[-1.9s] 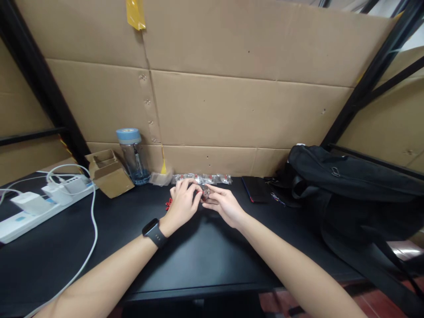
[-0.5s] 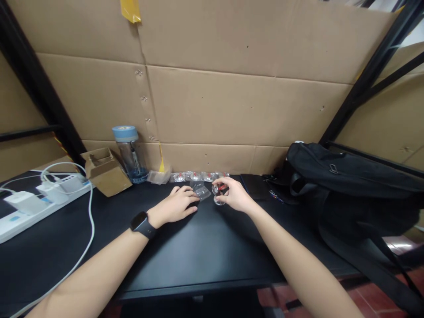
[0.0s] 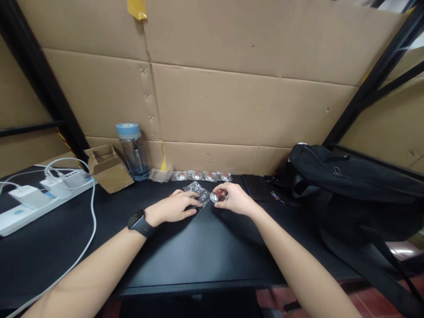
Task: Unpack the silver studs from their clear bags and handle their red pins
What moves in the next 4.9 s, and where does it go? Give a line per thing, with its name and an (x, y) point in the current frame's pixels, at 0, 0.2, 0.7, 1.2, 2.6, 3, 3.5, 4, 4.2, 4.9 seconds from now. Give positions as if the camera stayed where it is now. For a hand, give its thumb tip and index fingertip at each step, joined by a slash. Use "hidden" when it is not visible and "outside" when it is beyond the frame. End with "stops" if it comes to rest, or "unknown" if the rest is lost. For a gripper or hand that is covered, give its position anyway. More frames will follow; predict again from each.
silver stud pair with red pins: (217, 195) (216, 201) (213, 205) (207, 206) (202, 195) (201, 196) (203, 195) (204, 202) (205, 190) (204, 196)
small clear plastic bag: (197, 193) (200, 195) (202, 198) (200, 198) (204, 204) (203, 201) (202, 190) (203, 197) (204, 183) (204, 192)
left hand: (196, 210)/(204, 208) (195, 214)/(205, 211) (194, 221)/(208, 216) (193, 224)/(207, 218) (191, 209)/(199, 204) (193, 199)/(194, 201) (194, 195)/(191, 191) (196, 197)/(195, 183) (195, 190)/(194, 177) (195, 190)/(194, 191)
right hand: (216, 206)/(214, 195) (215, 210)/(214, 200) (211, 217)/(213, 207) (210, 214)/(208, 205) (213, 198)/(208, 194) (209, 200)/(209, 200) (211, 194)/(215, 189) (212, 192)/(217, 185) (214, 187)/(218, 179) (213, 191)/(214, 191)

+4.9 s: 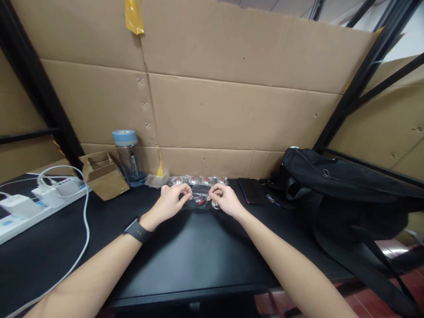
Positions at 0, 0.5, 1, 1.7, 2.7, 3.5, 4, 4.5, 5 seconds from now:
silver stud pair with red pins: (200, 201) (203, 202) (203, 204) (202, 199) (199, 210) (199, 205) (189, 192) (185, 187) (185, 187)
small clear plastic bag: (200, 196) (201, 200) (202, 199) (202, 197) (198, 207) (199, 206) (189, 192) (184, 187) (184, 187)
left hand: (191, 194)/(191, 196) (194, 203)/(194, 195) (193, 202)/(194, 196) (193, 192)/(192, 194) (193, 206)/(187, 214) (194, 206)/(195, 203) (182, 192)/(183, 187) (170, 182)/(171, 178) (176, 204)/(174, 206)
right hand: (209, 195)/(210, 195) (210, 195)/(211, 195) (212, 197)/(212, 197) (212, 193)/(211, 194) (208, 208)/(204, 205) (204, 204)/(202, 202) (215, 196)/(211, 194) (216, 206)/(212, 195) (218, 208)/(212, 200)

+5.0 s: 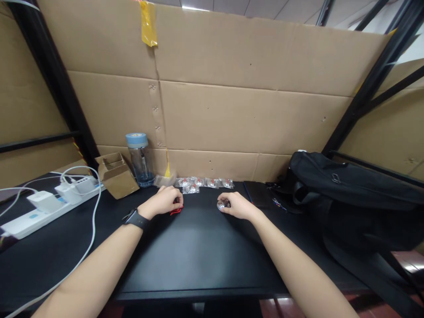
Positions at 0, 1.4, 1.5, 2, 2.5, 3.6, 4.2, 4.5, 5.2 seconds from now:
round silver stud: (222, 205) (205, 196) (205, 196) (204, 197) (205, 196) (207, 215) stops
round silver stud: hidden hidden hidden hidden hidden (222, 205) (222, 205) (216, 193) (206, 196)
small red pin: (179, 207) (203, 197) (204, 197) (205, 198) hidden (209, 210) (209, 210) (209, 210) hidden
small red pin: hidden hidden hidden hidden hidden hidden (182, 202) (198, 196) (204, 196)
left hand: (182, 205)/(181, 207) (203, 196)/(204, 197) (203, 196)/(204, 197) (202, 197)/(204, 197) (202, 198)/(204, 198) (179, 197)/(181, 196) (187, 202)/(184, 203) (200, 198)/(199, 198) (203, 196)/(204, 197)
right hand: (223, 210)/(218, 202) (205, 206)/(209, 192) (205, 206)/(209, 192) (206, 208)/(210, 194) (209, 201)/(210, 201) (218, 208)/(217, 205) (224, 210)/(221, 204) (216, 203)/(214, 193) (206, 207)/(210, 194)

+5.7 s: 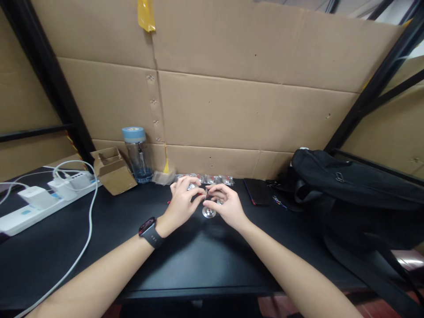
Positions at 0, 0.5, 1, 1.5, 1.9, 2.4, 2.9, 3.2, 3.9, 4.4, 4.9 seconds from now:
round silver stud: (209, 212) (209, 212) (209, 212) (209, 212) (209, 212) (209, 212) (210, 213) (213, 211) (214, 191) (209, 199) (207, 199)
round silver stud: (206, 193) (209, 197) (208, 198) (206, 204) (203, 207) (200, 207) (196, 208) (196, 207) (204, 190) (204, 198) (205, 198)
small red pin: hidden hidden hidden hidden hidden hidden (209, 208) (213, 205) (212, 190) (212, 194) (212, 198)
small red pin: (203, 194) (203, 198) (203, 201) (203, 205) (206, 208) (203, 208) (202, 202) (202, 198) (201, 190) (202, 194) (202, 199)
left hand: (203, 194)/(204, 195) (205, 198)/(206, 198) (204, 199)/(207, 195) (206, 211)/(207, 200) (202, 211)/(208, 206) (206, 210)/(204, 209) (197, 202)/(196, 207) (197, 201)/(194, 205) (201, 189)/(201, 193) (204, 196)/(203, 197) (204, 196)/(203, 197)
right hand: (205, 204)/(211, 195) (210, 199)/(208, 200) (211, 203)/(210, 205) (212, 205)/(211, 207) (210, 207)/(211, 209) (208, 207)/(208, 209) (212, 210)/(206, 212) (215, 206)/(214, 210) (216, 191)/(214, 193) (209, 197)/(209, 190) (204, 205)/(204, 190)

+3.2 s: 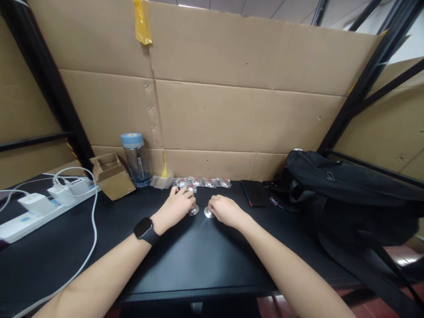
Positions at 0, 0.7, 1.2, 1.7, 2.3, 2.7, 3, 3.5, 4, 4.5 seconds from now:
round silver stud: (209, 212) (206, 192) (203, 200) (201, 200) (208, 197) (209, 196) (212, 193) (223, 183) (223, 184) (221, 195)
round silver stud: (193, 209) (201, 192) (202, 201) (202, 200) (207, 196) (208, 196) (210, 192) (219, 183) (220, 184) (218, 195)
small red pin: (210, 208) (209, 193) (209, 197) (209, 201) (213, 197) (214, 197) (216, 194) (226, 184) (227, 185) (223, 195)
small red pin: (199, 201) (198, 192) (199, 197) (199, 201) (203, 197) (204, 197) (207, 193) (216, 182) (218, 184) hidden
small clear plastic bag: hidden hidden hidden hidden (165, 182) (165, 182) (167, 179) (204, 203) stops
left hand: (194, 203)/(192, 208) (198, 192)/(198, 195) (201, 198)/(200, 199) (201, 199)/(201, 199) (164, 192)/(165, 189) (164, 192)/(165, 188) (165, 183)/(169, 176) (198, 216)/(199, 213) (197, 220)/(206, 215) (200, 214)/(203, 208)
right hand: (212, 208)/(212, 212) (212, 193)/(210, 195) (206, 199)/(206, 192) (201, 207)/(201, 193) (204, 203)/(205, 191) (206, 201)/(207, 189) (209, 197)/(210, 185) (219, 189)/(220, 177) (221, 189)/(221, 178) (217, 202)/(215, 191)

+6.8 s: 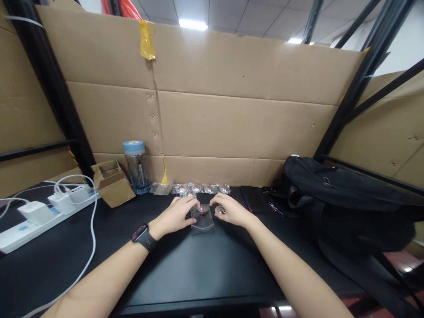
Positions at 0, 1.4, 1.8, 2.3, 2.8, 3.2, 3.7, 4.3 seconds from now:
round silver stud: (203, 209) (202, 213) (204, 209) (205, 197) (201, 194) (203, 195) (203, 195) hidden
round silver stud: (203, 210) (202, 214) (204, 210) (205, 198) (201, 195) (203, 196) (203, 196) hidden
small red pin: (201, 207) hidden (206, 208) (205, 195) (202, 192) (204, 193) (204, 193) hidden
small clear plastic bag: (202, 218) (202, 213) (203, 211) (202, 197) (200, 194) (203, 195) (203, 195) hidden
round silver stud: (220, 211) (220, 211) (220, 211) (220, 211) (220, 211) (220, 210) (220, 209) (207, 204)
small red pin: hidden hidden hidden hidden hidden (182, 206) (194, 207) (202, 204)
left hand: (195, 220)/(199, 210) (199, 217)/(201, 213) (197, 208)/(198, 210) (187, 201)/(189, 201) (175, 211)/(177, 211) (184, 205)/(184, 207) (196, 207)/(195, 208) (201, 204)/(201, 205)
right hand: (215, 216)/(210, 208) (207, 218)/(203, 212) (208, 204)/(204, 206) (207, 198)/(208, 194) (208, 194)/(209, 189) (221, 217)/(214, 204) (221, 217)/(217, 204) (209, 213)/(208, 196)

